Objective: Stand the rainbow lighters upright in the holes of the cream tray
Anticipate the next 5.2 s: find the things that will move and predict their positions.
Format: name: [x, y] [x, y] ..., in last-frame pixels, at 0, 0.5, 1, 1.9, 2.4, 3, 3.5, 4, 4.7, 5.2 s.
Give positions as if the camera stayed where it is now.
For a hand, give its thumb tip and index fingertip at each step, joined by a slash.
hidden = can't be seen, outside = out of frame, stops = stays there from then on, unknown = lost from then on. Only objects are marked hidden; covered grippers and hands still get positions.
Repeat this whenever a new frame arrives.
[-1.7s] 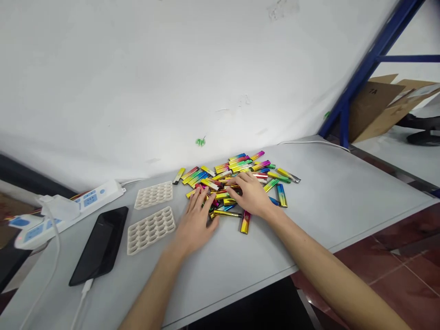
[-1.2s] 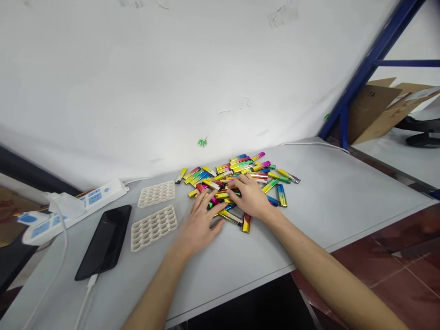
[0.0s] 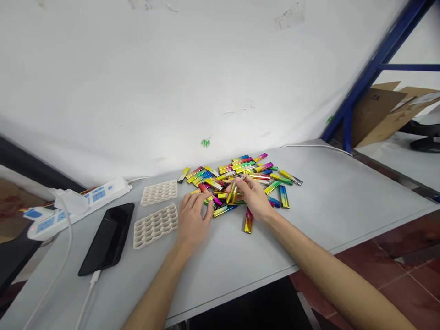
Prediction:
cream tray with holes: [156, 225] [156, 225] [156, 225] [156, 225] [155, 228] [155, 228] [160, 225] [220, 240] [229, 232] [229, 233]
gold and copper lighter: [232, 192] [239, 190] [239, 187] [238, 183] [248, 185] [249, 184] [248, 184] [235, 179] [212, 212] [208, 216]
left hand: [210, 201]/[213, 196] [212, 202]/[215, 200] [211, 203]/[215, 200] [200, 197]/[201, 193] [186, 201]/[177, 198] [188, 202]/[181, 200] [171, 217]/[160, 213] [221, 250]/[219, 233] [219, 249]/[212, 224] [218, 249]/[208, 224]
right hand: [237, 178]/[236, 184] [236, 177]/[238, 188] [239, 176]/[232, 188] [240, 177]/[237, 192] [248, 171]/[249, 192] [248, 172]/[249, 191] [249, 171]/[245, 189] [236, 180]/[235, 191] [205, 224]/[219, 212] [202, 227]/[213, 215]

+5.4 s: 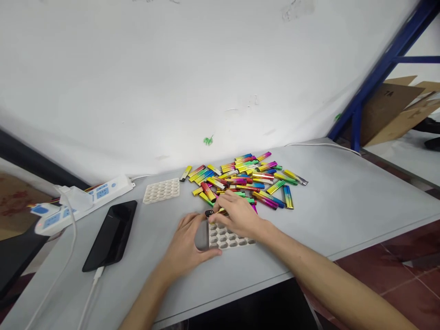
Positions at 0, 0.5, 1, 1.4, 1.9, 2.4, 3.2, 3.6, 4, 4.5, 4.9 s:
green and yellow lighter: [237, 193] hidden hidden hidden [227, 194] [239, 177] [236, 180] [245, 185] [247, 185] [246, 185] [219, 209]
right hand: [208, 215]/[217, 214] [224, 194]/[230, 191] [222, 189]/[226, 185] [225, 188]/[227, 186] [224, 196]/[229, 192] [239, 177]/[237, 169] [234, 177]/[238, 186] [246, 170]/[245, 193] [247, 171]/[247, 192] [249, 172]/[244, 190] [217, 210]/[228, 209]

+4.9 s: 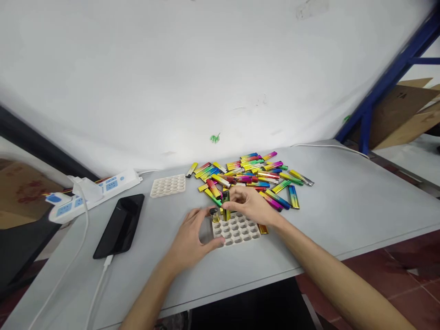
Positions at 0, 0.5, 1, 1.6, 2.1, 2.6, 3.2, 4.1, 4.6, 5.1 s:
cream tray with holes: [235, 229] [233, 236] [234, 232] [232, 231] [231, 231] [231, 231] [231, 232] [228, 237] stops
green and yellow lighter: [226, 204] [218, 219] stops
red and gold lighter: hidden hidden [237, 182] [257, 181] [261, 175] [263, 179] [261, 178] [224, 215] stops
silver and gold lighter: hidden hidden hidden hidden hidden hidden hidden hidden [226, 181] [251, 192]
left hand: [221, 236]/[214, 208] [224, 228]/[218, 226] [226, 223]/[221, 222] [224, 220]/[214, 222] [224, 222]/[215, 222] [224, 220]/[216, 221] [224, 221]/[217, 222] [226, 225]/[218, 226] [225, 226]/[217, 227] [223, 223]/[217, 223]
right hand: [223, 206]/[234, 205] [217, 228]/[225, 218] [236, 181]/[236, 176] [262, 164]/[255, 167] [265, 163]/[256, 170] [262, 167]/[262, 185] [262, 165]/[257, 184] [223, 216]/[226, 217] [229, 184]/[232, 181] [250, 182]/[249, 190]

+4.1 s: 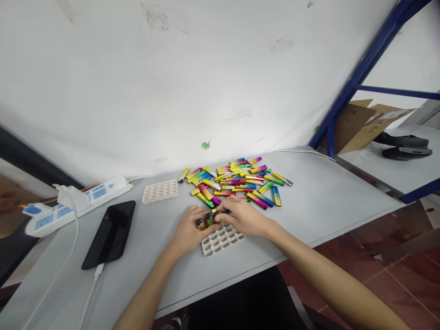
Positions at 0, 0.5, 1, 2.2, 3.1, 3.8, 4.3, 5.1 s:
silver and gold lighter: hidden [218, 184] [241, 192] [250, 207] [223, 211] stops
red and yellow lighter: [206, 192] [206, 192] [206, 192] [206, 192] [206, 192] [205, 188] [243, 181] [247, 184]
left hand: [219, 224]/[211, 226] [218, 225]/[211, 227] [216, 223]/[210, 224] [216, 222]/[212, 220] [216, 223]/[214, 222] [216, 224]/[213, 220] stops
right hand: [217, 216]/[219, 217] [220, 187]/[223, 185] [239, 184]/[239, 191] [250, 195]/[247, 215] [218, 220]/[227, 213] [200, 192]/[210, 191] [242, 169]/[243, 186] [246, 172]/[245, 189]

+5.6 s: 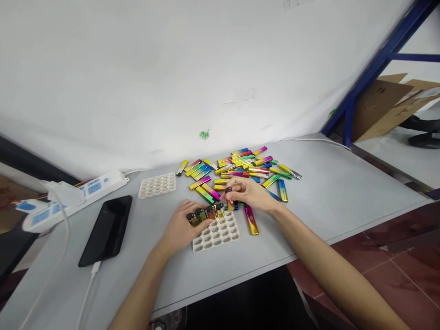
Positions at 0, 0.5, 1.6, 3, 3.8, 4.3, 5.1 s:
red and yellow lighter: [230, 199] [229, 205] [230, 202] [228, 208] stops
right hand: [226, 197]/[228, 194] [227, 216]/[232, 202] [226, 210]/[236, 200] [243, 166]/[240, 168] [254, 159]/[249, 181] [248, 168]/[249, 185] [248, 168]/[249, 186]

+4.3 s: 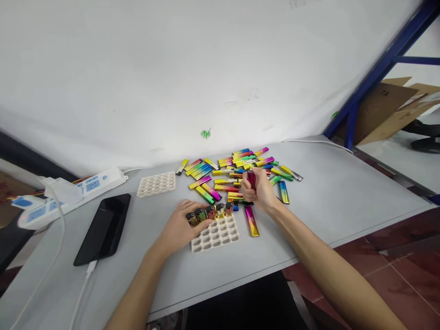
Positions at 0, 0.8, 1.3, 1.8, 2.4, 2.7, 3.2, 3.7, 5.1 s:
magenta and gold lighter: [252, 180] [252, 181] [242, 179] [247, 191] [195, 230] [193, 233] stops
pink and yellow lighter: [252, 221] [252, 221] [252, 221] [252, 221] [252, 221] [252, 221] [256, 218] [261, 209] [263, 210]
left hand: [212, 219]/[208, 210] [213, 219]/[208, 210] [213, 220]/[209, 209] [197, 248]/[188, 218] [194, 240]/[191, 229] [193, 240]/[189, 233] [194, 238]/[187, 232] [194, 239]/[187, 231] [195, 238]/[186, 236]
right hand: [250, 169]/[251, 186] [250, 169]/[250, 187] [244, 170]/[239, 181] [245, 195]/[246, 191] [195, 239]/[195, 228] [192, 240]/[196, 232] [259, 219]/[258, 218] [262, 198]/[257, 211] [266, 201]/[255, 209]

